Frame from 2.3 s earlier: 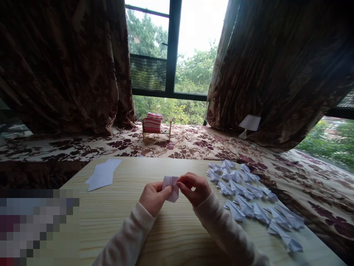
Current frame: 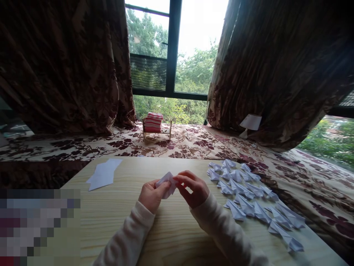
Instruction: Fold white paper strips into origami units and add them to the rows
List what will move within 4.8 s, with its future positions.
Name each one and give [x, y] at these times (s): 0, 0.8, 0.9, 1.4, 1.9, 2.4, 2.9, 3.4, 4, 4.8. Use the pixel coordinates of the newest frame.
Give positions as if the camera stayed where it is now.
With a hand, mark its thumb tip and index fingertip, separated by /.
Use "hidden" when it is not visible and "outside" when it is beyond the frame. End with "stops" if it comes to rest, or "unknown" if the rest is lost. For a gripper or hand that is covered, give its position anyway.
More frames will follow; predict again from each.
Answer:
left hand: [173, 182]/[173, 182] [179, 188]/[178, 190] [178, 188]/[177, 190] [178, 190]/[177, 198] [178, 187]/[174, 192] [165, 173]/[169, 175] [175, 180]/[176, 179] [177, 184]/[179, 183] [175, 186]/[177, 188] [174, 187]/[176, 189]
right hand: [179, 184]/[172, 180] [180, 185]/[179, 187] [179, 184]/[179, 187] [177, 186]/[180, 190] [181, 178]/[184, 184] [173, 183]/[178, 189] [179, 185]/[175, 178] [179, 186]/[179, 187] [180, 187]/[177, 189] [177, 188]/[175, 193]

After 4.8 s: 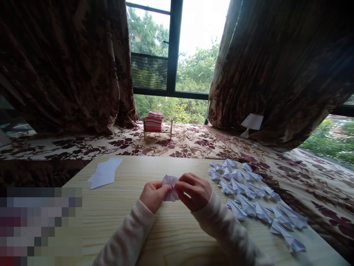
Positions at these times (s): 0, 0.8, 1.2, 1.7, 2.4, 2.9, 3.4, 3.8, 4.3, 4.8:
white folded origami unit: [171, 187] [171, 185] [171, 179] [168, 183] [171, 187] [171, 187] [172, 185] [171, 185] [175, 185] [175, 181]
left hand: [174, 186]/[176, 189] [175, 182]/[176, 182] [172, 178]/[173, 178] [173, 180]/[175, 181] [174, 184]/[175, 189] [178, 187]/[179, 188] [176, 184]/[175, 191] [176, 184]/[177, 185] [171, 176]/[174, 182] [172, 178]/[171, 178]
right hand: [178, 187]/[176, 192] [176, 182]/[178, 186] [175, 179]/[177, 187] [181, 184]/[174, 179] [179, 183]/[177, 185] [180, 185]/[179, 187] [179, 180]/[180, 185] [177, 183]/[181, 189] [180, 179]/[185, 187] [175, 183]/[177, 189]

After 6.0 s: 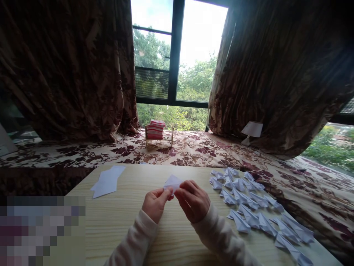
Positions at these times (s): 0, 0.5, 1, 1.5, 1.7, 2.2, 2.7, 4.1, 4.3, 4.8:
white folded origami unit: [173, 184] [174, 181] [172, 183] [173, 192] [174, 190] [176, 194] [174, 197] [180, 198] [183, 203] [173, 188]
left hand: [174, 188]/[175, 195] [176, 188]/[177, 192] [179, 191]/[179, 189] [171, 184]/[170, 182] [175, 189]/[174, 185] [178, 191]/[180, 190] [173, 187]/[175, 190] [177, 192]/[178, 190] [180, 196]/[180, 200] [170, 187]/[169, 191]
right hand: [179, 194]/[175, 197] [177, 189]/[180, 192] [177, 189]/[179, 194] [180, 194]/[183, 201] [183, 189]/[182, 187] [182, 191]/[178, 189] [181, 194]/[176, 194] [186, 187]/[184, 191] [185, 190]/[185, 195] [179, 196]/[172, 195]

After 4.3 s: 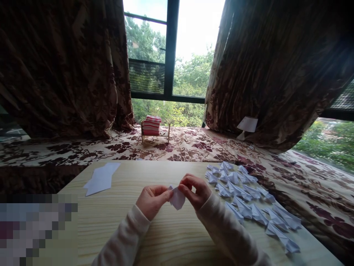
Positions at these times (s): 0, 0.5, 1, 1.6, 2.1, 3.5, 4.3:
white folded origami unit: [177, 197] [168, 183] [167, 184] [168, 183] [169, 182] [169, 179] [173, 180]
left hand: [174, 191]/[174, 195] [164, 182]/[164, 186] [167, 183]/[167, 186] [166, 183]/[165, 189] [169, 184]/[169, 187] [170, 186]/[169, 192] [173, 187]/[173, 193]
right hand: [179, 185]/[180, 190] [173, 191]/[167, 190] [172, 186]/[171, 189] [177, 187]/[174, 188] [174, 186]/[172, 189] [177, 180]/[176, 180] [178, 178]/[178, 186]

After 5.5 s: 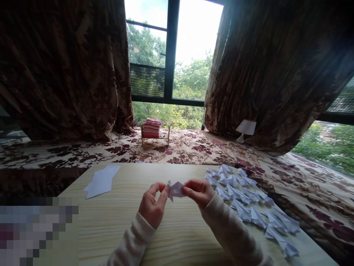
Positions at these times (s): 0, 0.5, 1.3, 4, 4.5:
white folded origami unit: [176, 191] [234, 224] [265, 242] stops
white paper strip: [100, 183] [100, 183] [100, 183] [134, 193] [171, 248]
left hand: [170, 188]/[171, 192] [184, 200]/[185, 201] [178, 195]/[177, 195] [126, 181]/[133, 178] [165, 234]/[170, 231]
right hand: [181, 190]/[182, 193] [252, 234]/[255, 231] [274, 243]/[271, 244] [198, 243]/[195, 224] [177, 226]/[170, 225]

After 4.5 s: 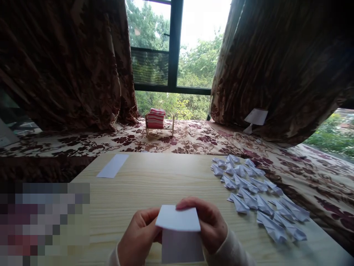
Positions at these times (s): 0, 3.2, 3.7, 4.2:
white paper strip: [180, 231] [183, 243] hidden hidden
right hand: [185, 211]/[178, 210] [189, 211]/[186, 223] unknown

